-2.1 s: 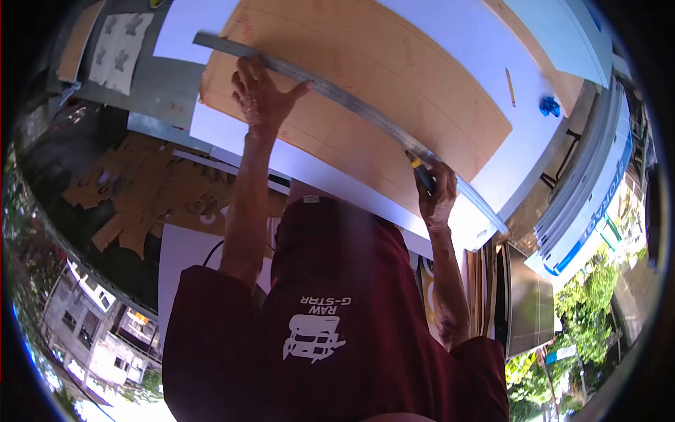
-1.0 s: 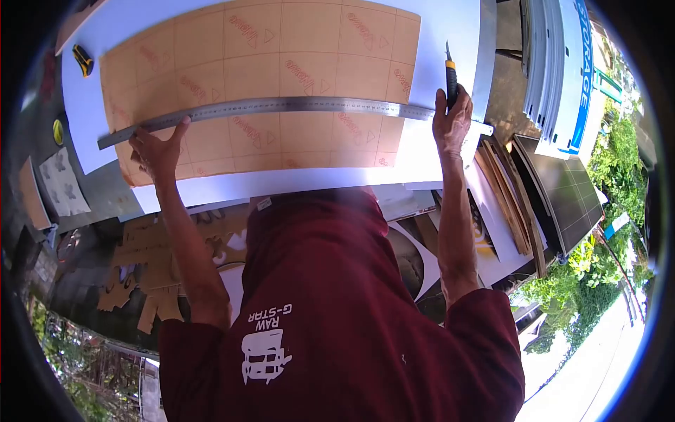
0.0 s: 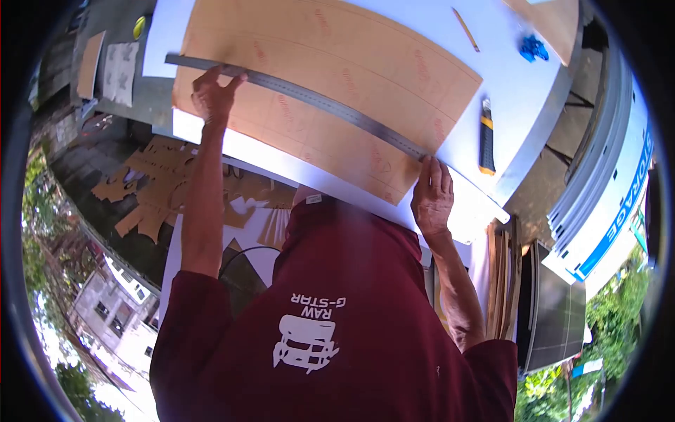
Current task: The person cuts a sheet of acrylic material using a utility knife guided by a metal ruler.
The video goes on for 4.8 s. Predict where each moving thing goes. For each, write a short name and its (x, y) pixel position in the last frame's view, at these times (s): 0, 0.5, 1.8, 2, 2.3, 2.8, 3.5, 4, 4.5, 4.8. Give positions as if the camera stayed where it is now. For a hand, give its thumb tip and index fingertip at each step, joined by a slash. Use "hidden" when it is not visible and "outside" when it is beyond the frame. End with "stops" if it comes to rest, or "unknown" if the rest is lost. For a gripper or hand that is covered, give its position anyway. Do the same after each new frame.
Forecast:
long metal ruler: (340, 109) (327, 106) (328, 103) (306, 102) (287, 91) (280, 89) (325, 103) (326, 102) (302, 96) (310, 98)
yellow and black utility knife: (486, 139) (486, 139) (371, 158) (353, 143) (351, 137) (348, 136) stops
left hand: (241, 76)/(221, 67) (282, 94)/(231, 66) (287, 96)/(232, 65) (285, 97)/(230, 68) (276, 86)/(224, 69) (237, 81)/(193, 66) (244, 80)/(198, 61) (245, 77)/(198, 58) (245, 79)/(191, 60) (247, 79)/(197, 61)
right hand: (427, 179)/(429, 157) (425, 181)/(427, 156) (361, 167)/(370, 148) (350, 154)/(353, 129) (347, 148)/(348, 125) (345, 146)/(345, 121) (347, 146)/(353, 127) (348, 147)/(353, 128) (344, 148)/(346, 122) (347, 150)/(349, 126)

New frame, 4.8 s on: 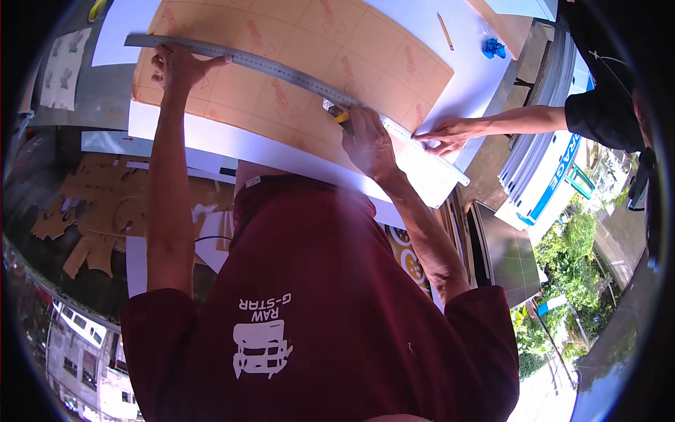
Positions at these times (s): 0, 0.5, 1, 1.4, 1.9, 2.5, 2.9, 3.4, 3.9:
long metal ruler: (308, 82) (307, 81) (290, 75) (278, 72) (271, 70) (293, 76) (313, 93) (313, 102) (309, 104)
yellow and black utility knife: (343, 118) (343, 119) (347, 106) (221, 28) (173, 30) (270, 72) (325, 139) (327, 122) (325, 125)
left hand: (227, 62)/(167, 41) (226, 61)/(166, 41) (231, 64)/(164, 43) (229, 64)/(166, 42) (228, 62)/(169, 38) (228, 62)/(166, 40) (221, 64)/(167, 44) (211, 64)/(166, 43) (206, 65)/(163, 43)
right hand: (346, 133)/(352, 110) (348, 132)/(354, 108) (341, 114)/(343, 92) (211, 35)/(221, 28) (170, 37)/(178, 25) (251, 80)/(260, 66) (324, 144)/(332, 133) (332, 133)/(343, 120) (332, 138)/(341, 123)

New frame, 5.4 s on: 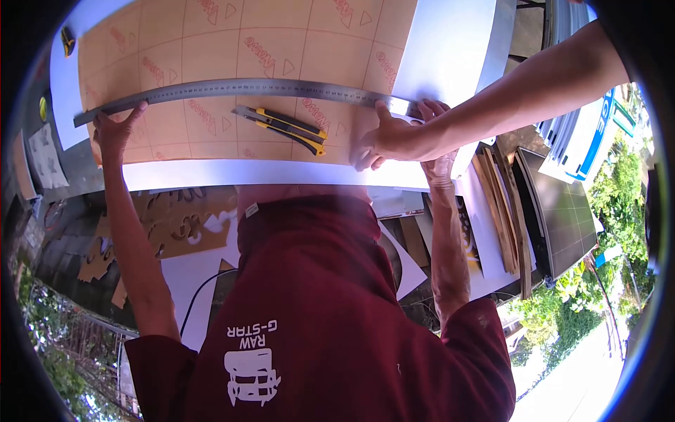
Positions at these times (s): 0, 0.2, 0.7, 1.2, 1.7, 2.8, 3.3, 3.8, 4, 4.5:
long metal ruler: (276, 87) (278, 87) (278, 87) (264, 85) (236, 70) (223, 82) (194, 79) (197, 76) (199, 76) (222, 81)
yellow and black utility knife: (285, 128) (285, 128) (285, 128) (285, 128) (285, 128) (285, 128) (182, 109) (92, 105) (92, 103) (179, 108)
left hand: (142, 107)/(99, 106) (142, 107)/(100, 105) (142, 107)/(100, 105) (146, 106)/(107, 112) (154, 105)/(97, 113) (153, 106)/(97, 113) (153, 106)/(101, 115) (147, 107)/(97, 117) (148, 108)/(99, 116) (157, 102)/(99, 113)
right hand: (409, 126)/(422, 104) (410, 122)/(418, 102) (411, 122)/(418, 101) (410, 127)/(415, 102) (410, 111)/(394, 130) (289, 148)/(289, 116) (181, 118)/(182, 87) (93, 108)/(101, 96) (95, 105)/(102, 93) (184, 109)/(187, 97)

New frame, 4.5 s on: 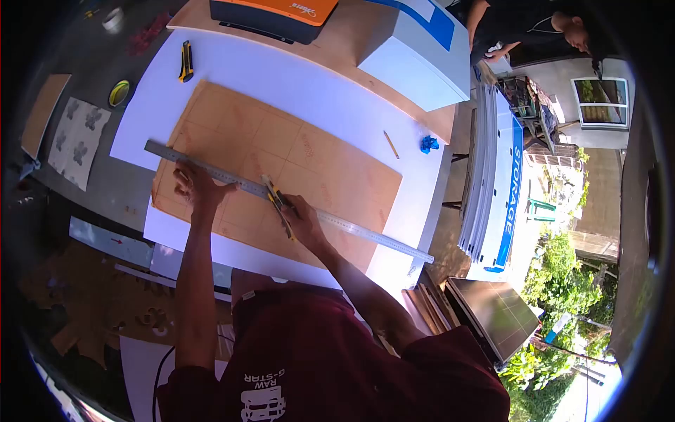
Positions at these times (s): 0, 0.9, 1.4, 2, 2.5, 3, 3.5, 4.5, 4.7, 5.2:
long metal ruler: (283, 200) (315, 214) (308, 210) (305, 208) (303, 208) (316, 194) stops
brown paper-covered acrylic sheet: (274, 177) (274, 177) (274, 177) (274, 177) (274, 177) (275, 179) (278, 182) (316, 179) (315, 176) (312, 175)
yellow and black utility knife: (280, 205) (285, 251) (282, 247) (283, 249) (302, 249) stops
left hand: (232, 189)/(182, 159) (228, 183)/(185, 152) (229, 186)/(185, 155) (231, 185)/(186, 153) (233, 185)/(189, 153) (174, 182)/(151, 175) (168, 177)/(153, 174) (236, 114)/(225, 112) (236, 115)/(224, 111) (218, 122)/(215, 119)
right hand: (282, 207)/(280, 201) (296, 262)/(294, 249) (294, 264)/(296, 248) (294, 260)/(293, 250) (323, 253)/(329, 244) (361, 268)/(370, 264) (361, 271)/(365, 272) (349, 297)/(352, 299) stops

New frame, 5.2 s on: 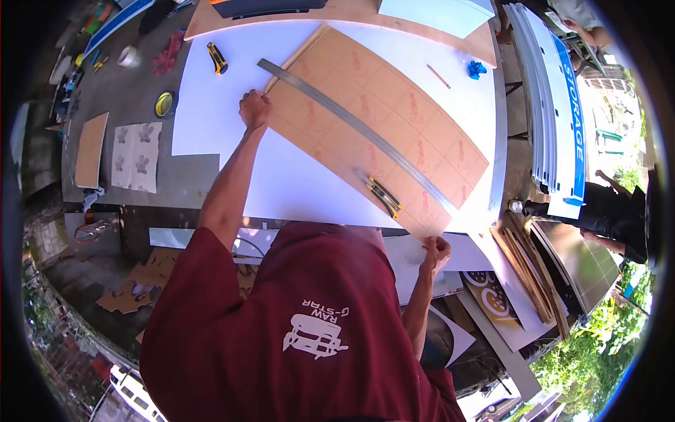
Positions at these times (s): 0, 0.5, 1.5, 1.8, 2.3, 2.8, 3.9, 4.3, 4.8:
long metal ruler: (369, 133) (374, 140) (391, 165) (390, 157) (393, 158) (398, 162) (416, 161) (411, 163) (412, 168)
brown paper-covered acrylic sheet: (372, 124) (374, 130) (380, 141) (380, 135) (383, 137) (383, 137) (383, 137) (383, 137) (399, 140)
left hand: (264, 96)/(261, 95) (326, 104)/(298, 79) (323, 106)/(298, 80) (322, 104)/(294, 80) (322, 104)/(294, 81) (331, 105)/(302, 81) (355, 108)/(323, 83) (350, 108)/(321, 83) (345, 108)/(317, 83)
right hand: (432, 234)/(436, 238) (435, 239)/(444, 239) (433, 237)/(430, 240) (440, 231)/(437, 235) (445, 218)/(456, 206) (451, 217)/(465, 207) (462, 218)/(474, 210) (455, 220)/(463, 212) (464, 237)/(468, 236)

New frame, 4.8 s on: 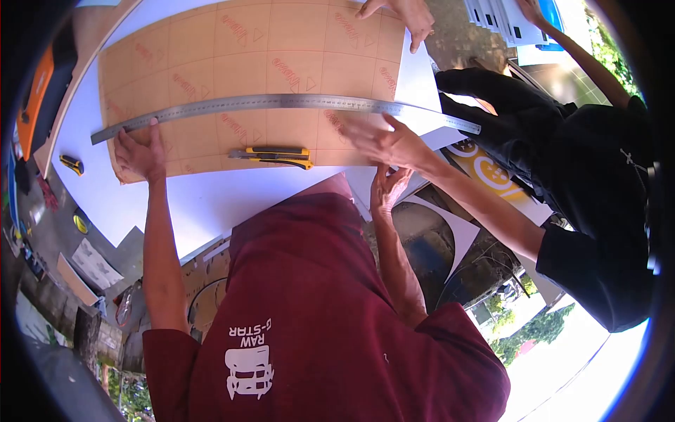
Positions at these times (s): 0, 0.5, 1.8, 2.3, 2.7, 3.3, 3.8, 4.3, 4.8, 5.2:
long metal ruler: (283, 100) (289, 97) (293, 90) (286, 91) (299, 91) (249, 99) (229, 106) (207, 109) stops
brown paper-covered acrylic sheet: (248, 81) (248, 78) (267, 73) stops
left hand: (157, 119)/(120, 129) (158, 119)/(121, 129) (187, 119)/(143, 134) (188, 119)/(143, 132) (187, 120)/(144, 134) (190, 119)/(146, 131) (191, 119)/(151, 133) stops
right hand: (388, 156)/(397, 148) (376, 160)/(372, 149) (409, 162)/(404, 168) (335, 136)/(332, 118) (321, 123)/(317, 97) (326, 120)/(317, 98) (223, 120)/(205, 105) (201, 121)/(185, 113) stops

